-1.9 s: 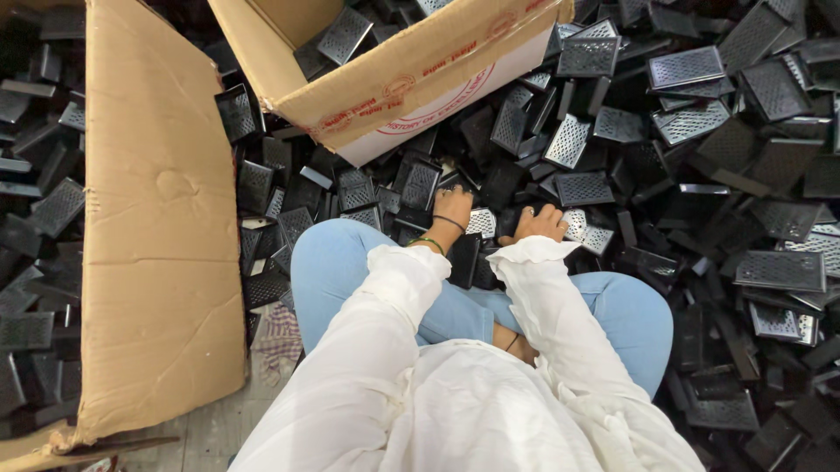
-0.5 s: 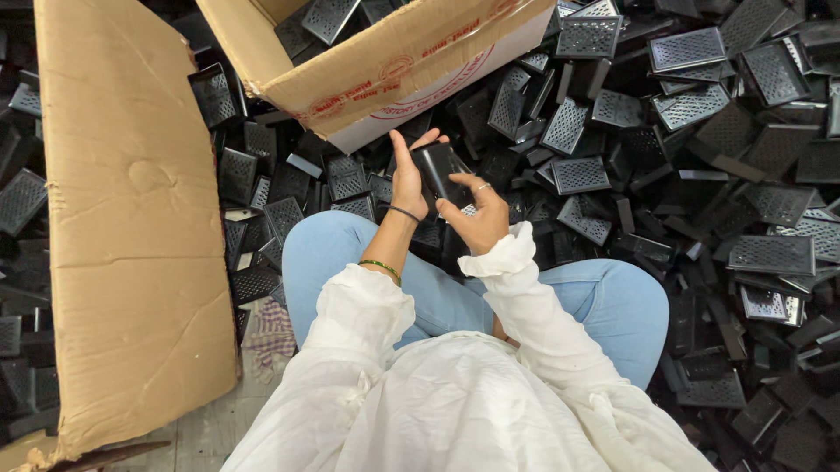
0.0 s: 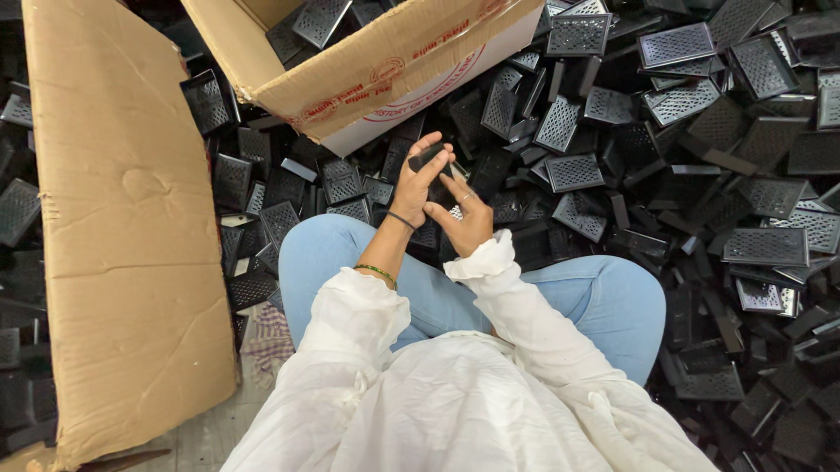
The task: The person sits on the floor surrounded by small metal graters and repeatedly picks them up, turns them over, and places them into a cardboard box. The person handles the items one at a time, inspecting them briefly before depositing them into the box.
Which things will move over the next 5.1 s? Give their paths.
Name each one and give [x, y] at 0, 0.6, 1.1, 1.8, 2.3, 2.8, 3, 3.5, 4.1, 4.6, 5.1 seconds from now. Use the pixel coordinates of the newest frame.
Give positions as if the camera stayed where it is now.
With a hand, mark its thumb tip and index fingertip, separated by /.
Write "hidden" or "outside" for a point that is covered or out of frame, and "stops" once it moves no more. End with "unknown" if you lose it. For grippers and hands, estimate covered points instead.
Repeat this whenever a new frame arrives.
black rectangular grater: [434, 170] [456, 137] hidden hidden hidden hidden hidden hidden hidden hidden hidden
black rectangular grater: hidden hidden [415, 177] [426, 183] [421, 179] [432, 172] [430, 176] [441, 172] [434, 173] [465, 142] hidden
left hand: [437, 150]/[438, 135] [459, 178]/[454, 152] [355, 132]/[367, 129] [422, 138]/[424, 131] [395, 125]/[419, 140] [397, 130]/[428, 138] [401, 133]/[432, 140] [421, 143]/[435, 141] [422, 141]/[425, 137] [463, 172]/[462, 158] [370, 133]/[389, 134]
right hand: [432, 204]/[444, 175] [476, 167]/[488, 150] [474, 45]/[486, 47] [444, 142]/[455, 142] [486, 133]/[489, 119] [438, 186]/[451, 162] [425, 197]/[436, 168] [432, 200]/[443, 165] [448, 186]/[452, 162] [484, 159]/[488, 149] [491, 7]/[501, 0]

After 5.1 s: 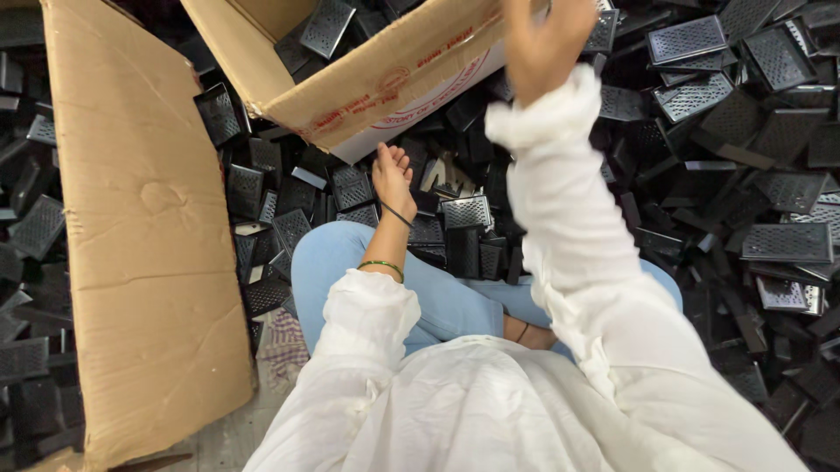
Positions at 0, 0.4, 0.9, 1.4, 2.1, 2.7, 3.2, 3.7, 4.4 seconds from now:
black rectangular grater: hidden hidden [466, 194] [518, 195] [540, 198] [441, 180] [456, 185] [454, 179] hidden
left hand: [379, 140]/[397, 140] [406, 137]/[421, 144] [477, 176]/[469, 175] [481, 158]/[474, 171] [476, 158]/[462, 155] [398, 148]/[430, 144] [433, 160]/[447, 157] [440, 156]/[449, 147] [378, 144]/[397, 143]
right hand: [496, 13]/[506, 6] [461, 176]/[475, 114] [459, 185]/[465, 178] [506, 211]/[531, 182] [528, 201]/[548, 177] [442, 202]/[454, 178] [445, 198]/[459, 173] [478, 198]/[473, 188] unknown

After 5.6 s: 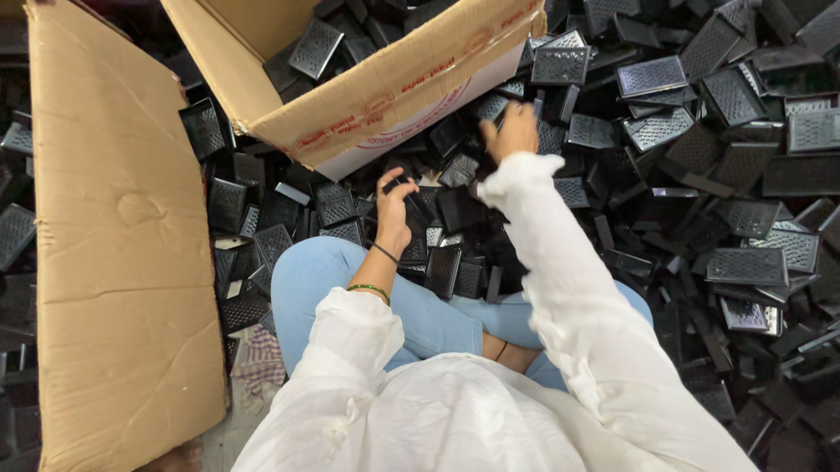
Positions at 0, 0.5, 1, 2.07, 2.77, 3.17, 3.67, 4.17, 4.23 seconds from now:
black rectangular grater: [409, 199] [424, 217] [448, 202] [439, 194] hidden hidden hidden hidden hidden
left hand: [409, 178]/[398, 165] [428, 179]/[428, 181] [429, 181]/[444, 186] [433, 181]/[441, 173] [377, 161]/[398, 165] [407, 166]/[421, 178] [427, 179]/[431, 189] [458, 203]/[466, 205] [456, 202]/[466, 203]
right hand: [476, 133]/[499, 123] [502, 150]/[516, 138] [436, 221]/[461, 192] [462, 211]/[459, 201] [546, 35]/[564, 28] [501, 166]/[502, 148] [493, 148]/[488, 135] [469, 208]/[477, 201] [461, 209]/[469, 202]

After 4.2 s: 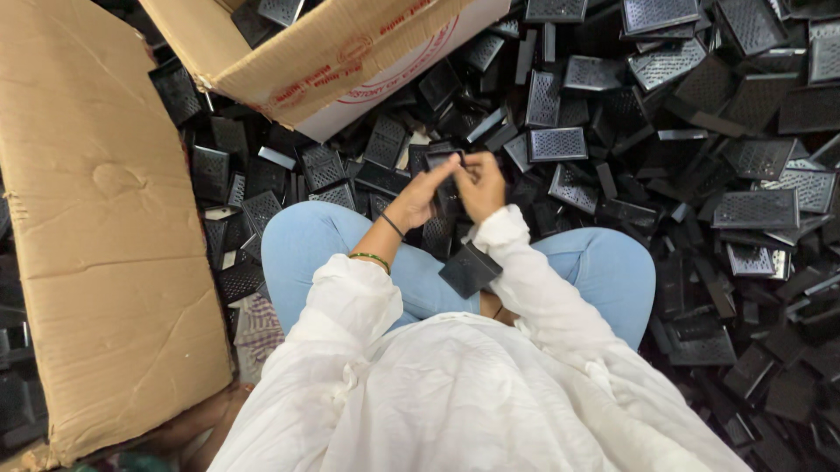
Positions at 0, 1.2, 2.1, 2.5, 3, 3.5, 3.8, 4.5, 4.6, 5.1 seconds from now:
black rectangular grater: [446, 180] [440, 152] [429, 161] [429, 162] [424, 142] hidden hidden hidden hidden hidden
black rectangular grater: hidden hidden hidden hidden hidden hidden [387, 135] [394, 156] [398, 162] [446, 161]
left hand: [450, 157]/[460, 158] [408, 127]/[432, 132] [392, 126]/[427, 124] [424, 137]/[429, 125] [416, 133]/[415, 116] [367, 115]/[386, 118] [398, 122]/[407, 132] [391, 132]/[376, 109] [394, 133]/[382, 115] [438, 139]/[443, 143]
right hand: [455, 165]/[463, 157] [430, 174]/[459, 138] [424, 183]/[439, 152] [427, 178]/[439, 149] [446, 154]/[455, 130] [463, 45]/[471, 49] [447, 171]/[455, 164] [405, 160]/[412, 138] [409, 160]/[415, 148] [436, 174]/[462, 142]

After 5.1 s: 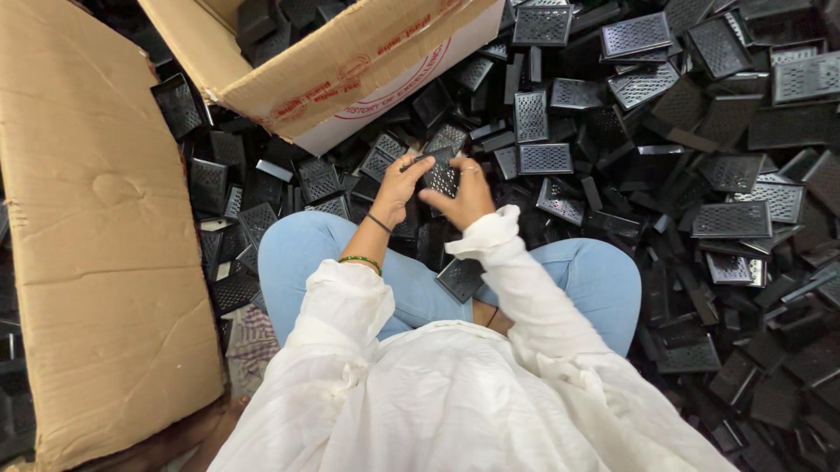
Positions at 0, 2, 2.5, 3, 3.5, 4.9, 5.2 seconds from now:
black rectangular grater: hidden [442, 144] [441, 151] [404, 172] [405, 172] hidden hidden
black rectangular grater: [532, 117] [532, 117] [532, 117] [528, 108] [437, 166] hidden hidden
left hand: [431, 153]/[435, 158] [347, 130]/[364, 131] [385, 136]/[403, 150] [409, 152]/[400, 134] [373, 136]/[411, 136] [374, 132]/[400, 141] [394, 135]/[416, 150]

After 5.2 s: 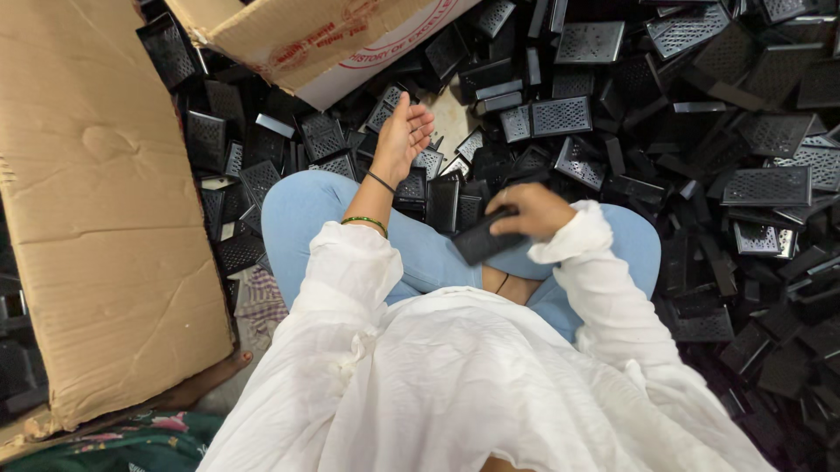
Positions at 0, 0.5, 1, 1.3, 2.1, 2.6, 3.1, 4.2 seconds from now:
black rectangular grater: [487, 237] [392, 104] [412, 115] [409, 115] [434, 123] [429, 110] hidden hidden
left hand: [403, 89]/[426, 106] [403, 94]/[396, 88] [377, 78]/[400, 65] [365, 79]/[401, 70] [409, 101]/[427, 90] [407, 88]/[418, 65] [364, 85]/[388, 87] [443, 133]/[429, 103]
right hand: [498, 230]/[491, 204] [435, 180]/[455, 152] [436, 195]/[461, 160] [443, 186]/[457, 154] [418, 134]/[434, 101] [454, 116]/[462, 92] [438, 111]/[444, 81] [551, 198]/[549, 176]

